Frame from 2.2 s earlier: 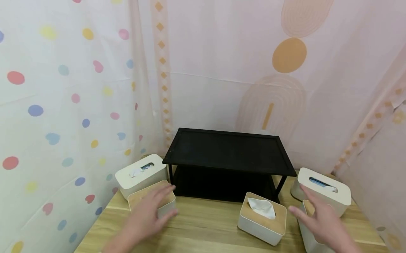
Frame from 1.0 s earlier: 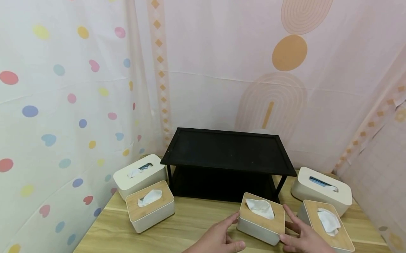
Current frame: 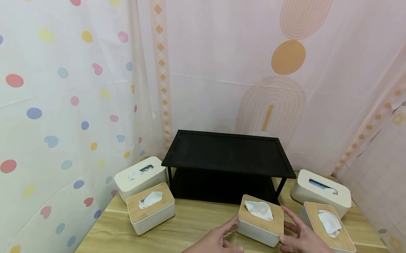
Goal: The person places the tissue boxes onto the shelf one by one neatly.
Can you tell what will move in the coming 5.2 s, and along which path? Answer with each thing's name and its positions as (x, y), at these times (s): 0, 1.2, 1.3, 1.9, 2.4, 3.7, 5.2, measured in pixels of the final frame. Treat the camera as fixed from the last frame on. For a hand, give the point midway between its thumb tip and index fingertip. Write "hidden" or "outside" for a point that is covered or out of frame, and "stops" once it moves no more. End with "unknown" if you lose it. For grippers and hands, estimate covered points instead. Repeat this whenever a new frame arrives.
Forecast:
white tissue box with wooden lid: (260, 219) (231, 203) (228, 201) (212, 189) (211, 189) (194, 181) (188, 181)
left hand: (231, 227) (204, 213) (202, 212) (192, 203) (198, 211) (180, 188) (132, 198)
right hand: (272, 218) (239, 199) (236, 198) (218, 189) (218, 197) (198, 186) (183, 205)

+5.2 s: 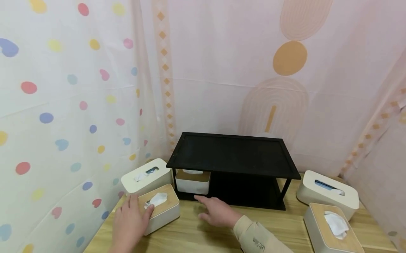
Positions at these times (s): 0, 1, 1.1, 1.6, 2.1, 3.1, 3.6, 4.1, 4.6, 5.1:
white tissue box with wooden lid: (157, 207) (221, 216) (228, 215) (233, 216) (233, 209) (231, 201) (230, 194) (228, 189) stops
left hand: (138, 199) (199, 209) (204, 209) (207, 212) (207, 208) (207, 213) (206, 207) (206, 200) (206, 194) (206, 193)
right hand: (187, 206) (230, 216) (237, 216) (243, 209) (242, 205) (236, 211) (235, 201) (234, 197) stops

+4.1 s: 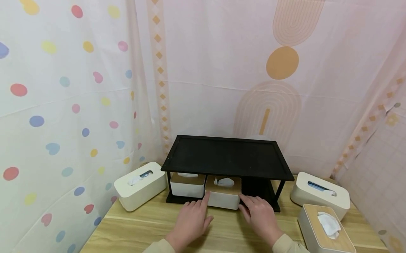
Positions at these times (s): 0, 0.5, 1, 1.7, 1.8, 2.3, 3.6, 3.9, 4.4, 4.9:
white tissue box with wooden lid: (326, 230) (326, 230) (326, 230) (326, 230) (326, 230) (326, 230) (270, 236) (251, 231) (256, 222) (257, 222)
left hand: (202, 203) (202, 197) (201, 196) (201, 196) (201, 196) (199, 204) (232, 233) stops
right hand: (229, 199) (229, 199) (227, 200) (227, 201) (227, 202) (271, 202) (257, 230) (237, 226) (259, 218) (262, 218)

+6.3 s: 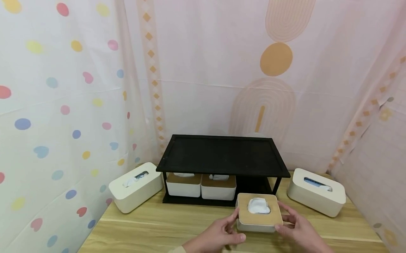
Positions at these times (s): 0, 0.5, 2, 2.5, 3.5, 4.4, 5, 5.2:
white tissue box with wooden lid: (259, 212) (258, 206) (256, 195) (255, 193) (254, 191) stops
left hand: (233, 218) (233, 211) (232, 214) (232, 211) (231, 201) (230, 199) (231, 200) (227, 202)
right hand: (266, 212) (263, 207) (264, 204) (263, 204) (261, 199) stops

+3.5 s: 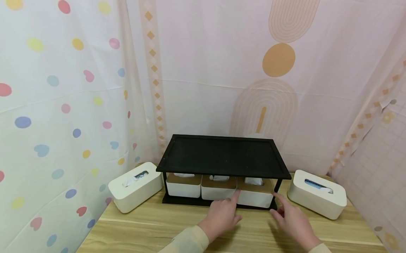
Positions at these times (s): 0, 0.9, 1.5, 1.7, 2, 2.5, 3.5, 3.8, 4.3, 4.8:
long cream tissue box: (317, 194) (317, 194) (317, 194) (317, 194) (317, 194) (316, 194) (315, 217) (282, 225) (220, 218) hidden
left hand: (231, 202) (231, 200) (231, 201) (227, 204) (211, 210) (198, 230) (200, 237) (208, 240) (188, 217) unknown
right hand: (261, 200) (259, 199) (259, 200) (261, 200) (284, 192) (314, 182) (317, 217) (284, 220) (235, 214) unknown

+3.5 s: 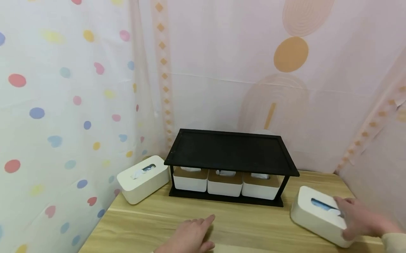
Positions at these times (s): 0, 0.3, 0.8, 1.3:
long cream tissue box: (322, 215) (289, 221) (226, 213) hidden
left hand: (206, 230) (214, 233) (195, 211) unknown
right hand: (324, 215) (290, 217) (241, 209) unknown

